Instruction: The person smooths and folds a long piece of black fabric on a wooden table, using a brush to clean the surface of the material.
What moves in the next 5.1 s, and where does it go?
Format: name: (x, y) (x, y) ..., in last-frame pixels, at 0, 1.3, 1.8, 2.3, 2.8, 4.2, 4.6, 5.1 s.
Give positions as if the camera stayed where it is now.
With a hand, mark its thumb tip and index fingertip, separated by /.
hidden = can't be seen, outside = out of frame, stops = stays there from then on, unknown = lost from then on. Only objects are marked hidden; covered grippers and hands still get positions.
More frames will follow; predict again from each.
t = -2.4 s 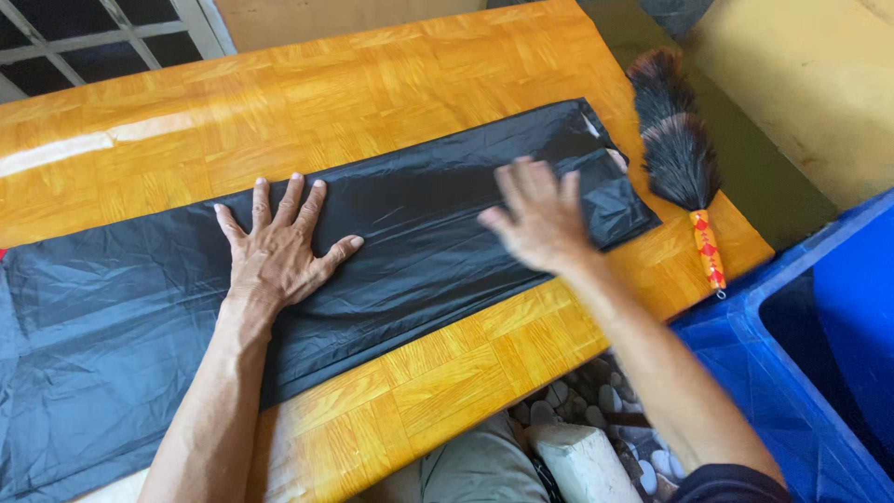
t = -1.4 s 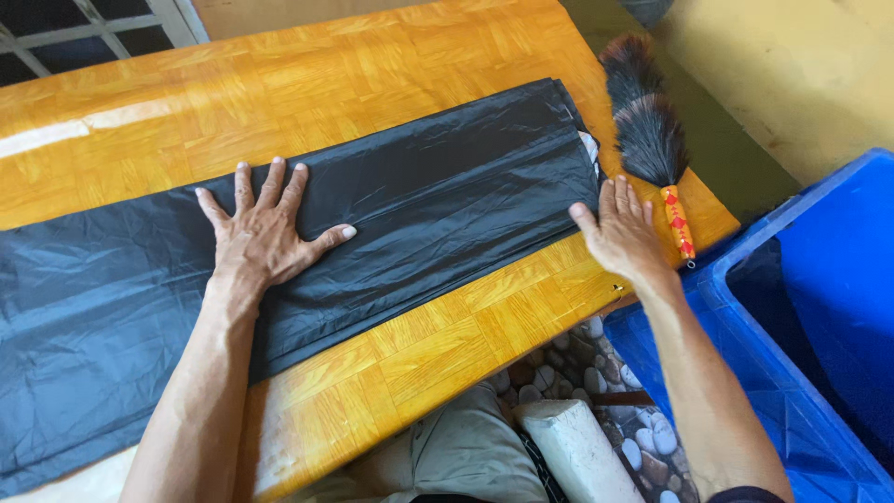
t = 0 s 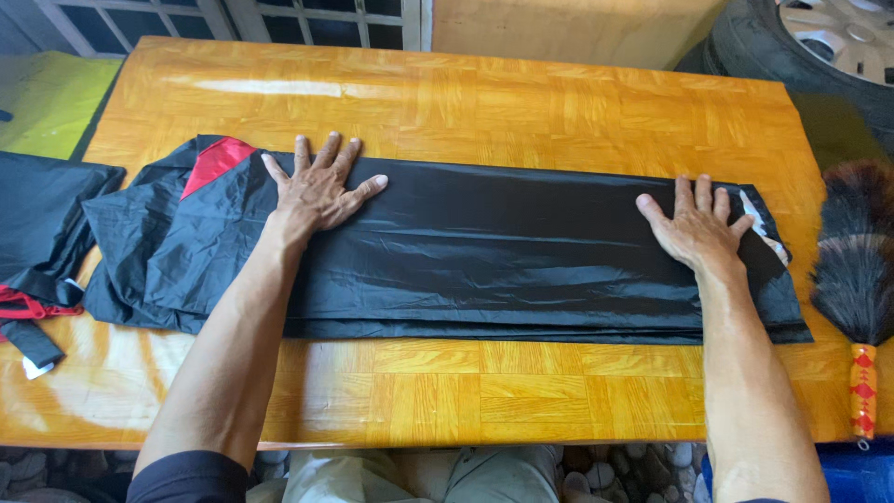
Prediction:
left hand: (387, 178)/(361, 142) (428, 281)/(415, 231) (410, 303)/(393, 245) (398, 219)/(383, 187) (388, 192)/(380, 166) (345, 175)/(282, 147) (345, 184)/(276, 141) (300, 152)/(262, 133)
right hand: (639, 196)/(681, 178) (399, 229)/(411, 191) (425, 235)/(436, 196) (396, 223)/(401, 181) (393, 211)/(404, 184) (341, 199)/(378, 165) (338, 199)/(377, 166) (313, 208)/(370, 165)

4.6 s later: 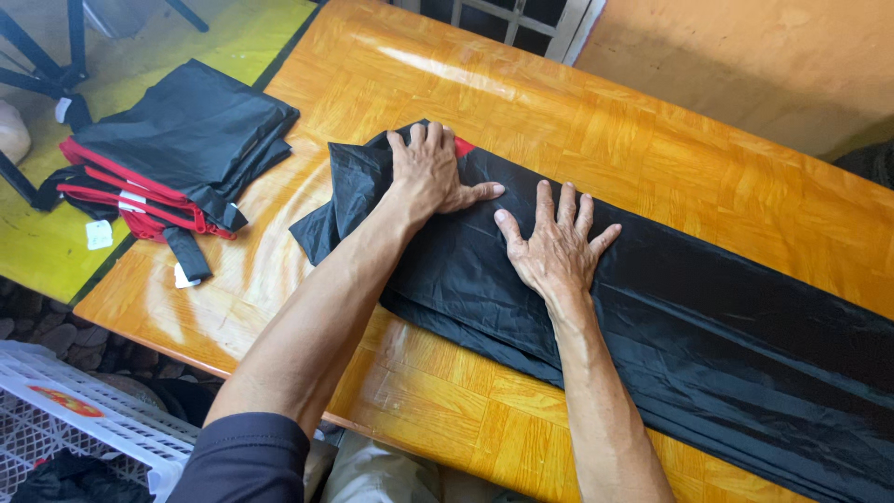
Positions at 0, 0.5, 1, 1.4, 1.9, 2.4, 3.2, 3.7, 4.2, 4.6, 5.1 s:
left hand: (503, 192)/(446, 128) (482, 151)/(438, 117) (442, 229)/(425, 172) (446, 226)/(431, 162) (480, 288)/(474, 216) (485, 301)/(476, 222) (576, 330)/(580, 281) (604, 351)/(588, 291) (637, 360)/(630, 295) (640, 364)/(631, 297) (637, 398)/(627, 335)
right hand: (503, 209)/(542, 185) (483, 212)/(541, 183) (484, 213)/(545, 183) (483, 217)/(545, 182) (484, 222)/(547, 182) (533, 284)/(567, 229) (550, 306)/(580, 247) (627, 321)/(653, 282) (757, 377)/(784, 345) (850, 406)/(887, 405) (625, 249)/(629, 215)

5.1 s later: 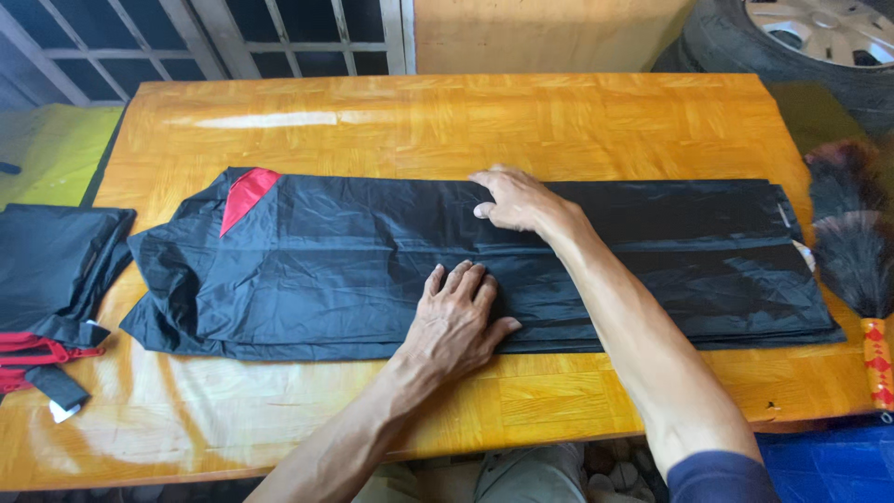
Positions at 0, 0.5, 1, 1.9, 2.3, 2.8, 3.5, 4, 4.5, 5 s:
long black fabric with red patch: (472, 265) (450, 258) (454, 296) (461, 306) (457, 306) (450, 314) stops
left hand: (517, 326)/(494, 278) (524, 344)/(490, 275) (512, 322)/(490, 278) (394, 331)/(379, 293) (384, 333)/(381, 291) (343, 336)/(329, 296) (332, 334)/(327, 293) (292, 344)/(261, 324) (216, 348)/(190, 330) (332, 290)/(319, 248)
right hand: (475, 207)/(470, 177) (494, 202)/(494, 192) (505, 281)/(499, 273) (501, 324)/(493, 318) (415, 332)/(384, 302) (417, 336)/(389, 313) (285, 284)/(304, 250) (283, 317)/(288, 264) (277, 336)/(283, 267) (311, 325)/(302, 270)

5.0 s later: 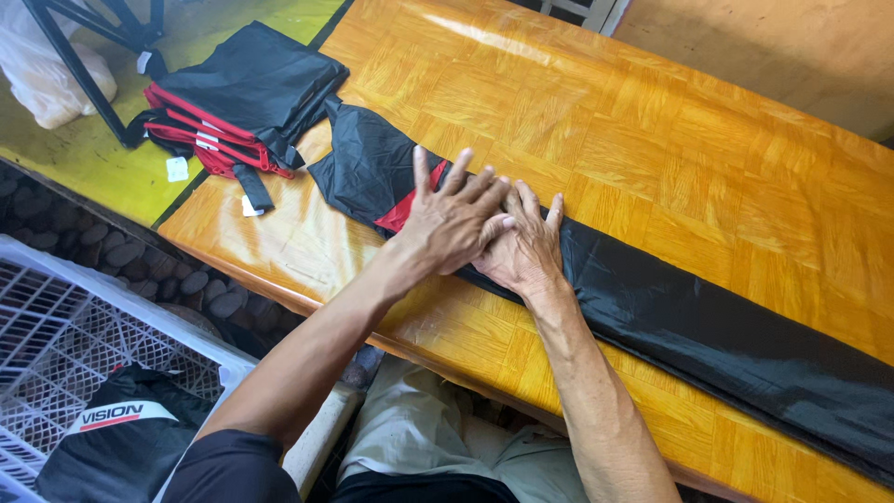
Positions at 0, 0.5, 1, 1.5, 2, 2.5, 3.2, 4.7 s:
long black fabric with red patch: (612, 291) (610, 288) (608, 289) (608, 291) (608, 288) (603, 282) (604, 279) (593, 291)
left hand: (512, 218)/(509, 176) (472, 203)/(460, 163) (459, 204)/(435, 151) (438, 188)/(421, 144) (437, 191)/(417, 139) (434, 184)/(405, 134) (425, 179)/(426, 147) (467, 220)/(462, 168)
right hand: (466, 241)/(476, 189) (444, 241)/(470, 182) (435, 241)/(469, 182) (435, 241)/(469, 182) (436, 244)/(469, 180) (427, 217)/(454, 175) (403, 218)/(432, 158) (492, 268)/(531, 204)

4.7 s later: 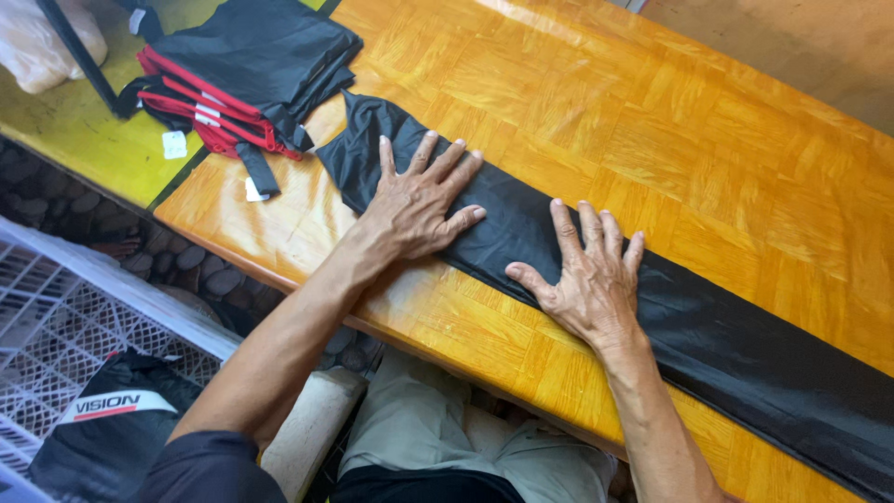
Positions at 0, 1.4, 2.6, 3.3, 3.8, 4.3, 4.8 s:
left hand: (486, 215)/(481, 157) (638, 329)/(656, 262) (826, 453)/(860, 403) (866, 467)/outside (869, 469)/outside (866, 469)/outside (861, 467)/(884, 394)
right hand: (509, 268)/(554, 201) (722, 339)/(768, 305) (852, 396)/(881, 374) outside outside outside outside

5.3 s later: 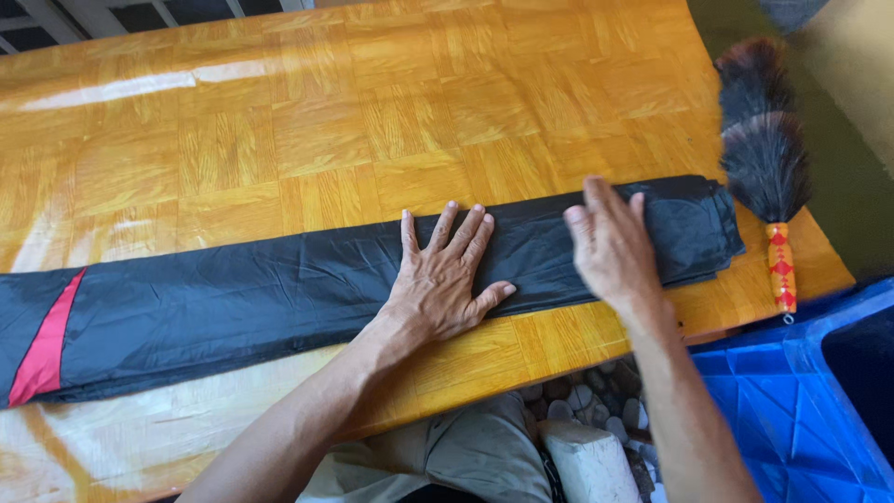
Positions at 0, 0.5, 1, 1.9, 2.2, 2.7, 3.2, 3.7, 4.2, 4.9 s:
left hand: (511, 290)/(489, 220) (507, 293)/(490, 222) (507, 293)/(489, 223) (507, 297)/(490, 222) (509, 297)/(489, 223) (504, 300)/(490, 225) (398, 302)/(362, 236) (385, 310)/(355, 241) (393, 307)/(356, 237) (394, 309)/(353, 238)
right hand: (568, 214)/(579, 179) (523, 239)/(546, 197) (626, 187)/(669, 174) (596, 239)/(618, 176) (688, 199)/(708, 176) (493, 234)/(498, 187) (474, 241)/(486, 202) (339, 302)/(363, 237) (414, 268)/(450, 211) (490, 256)/(511, 210)

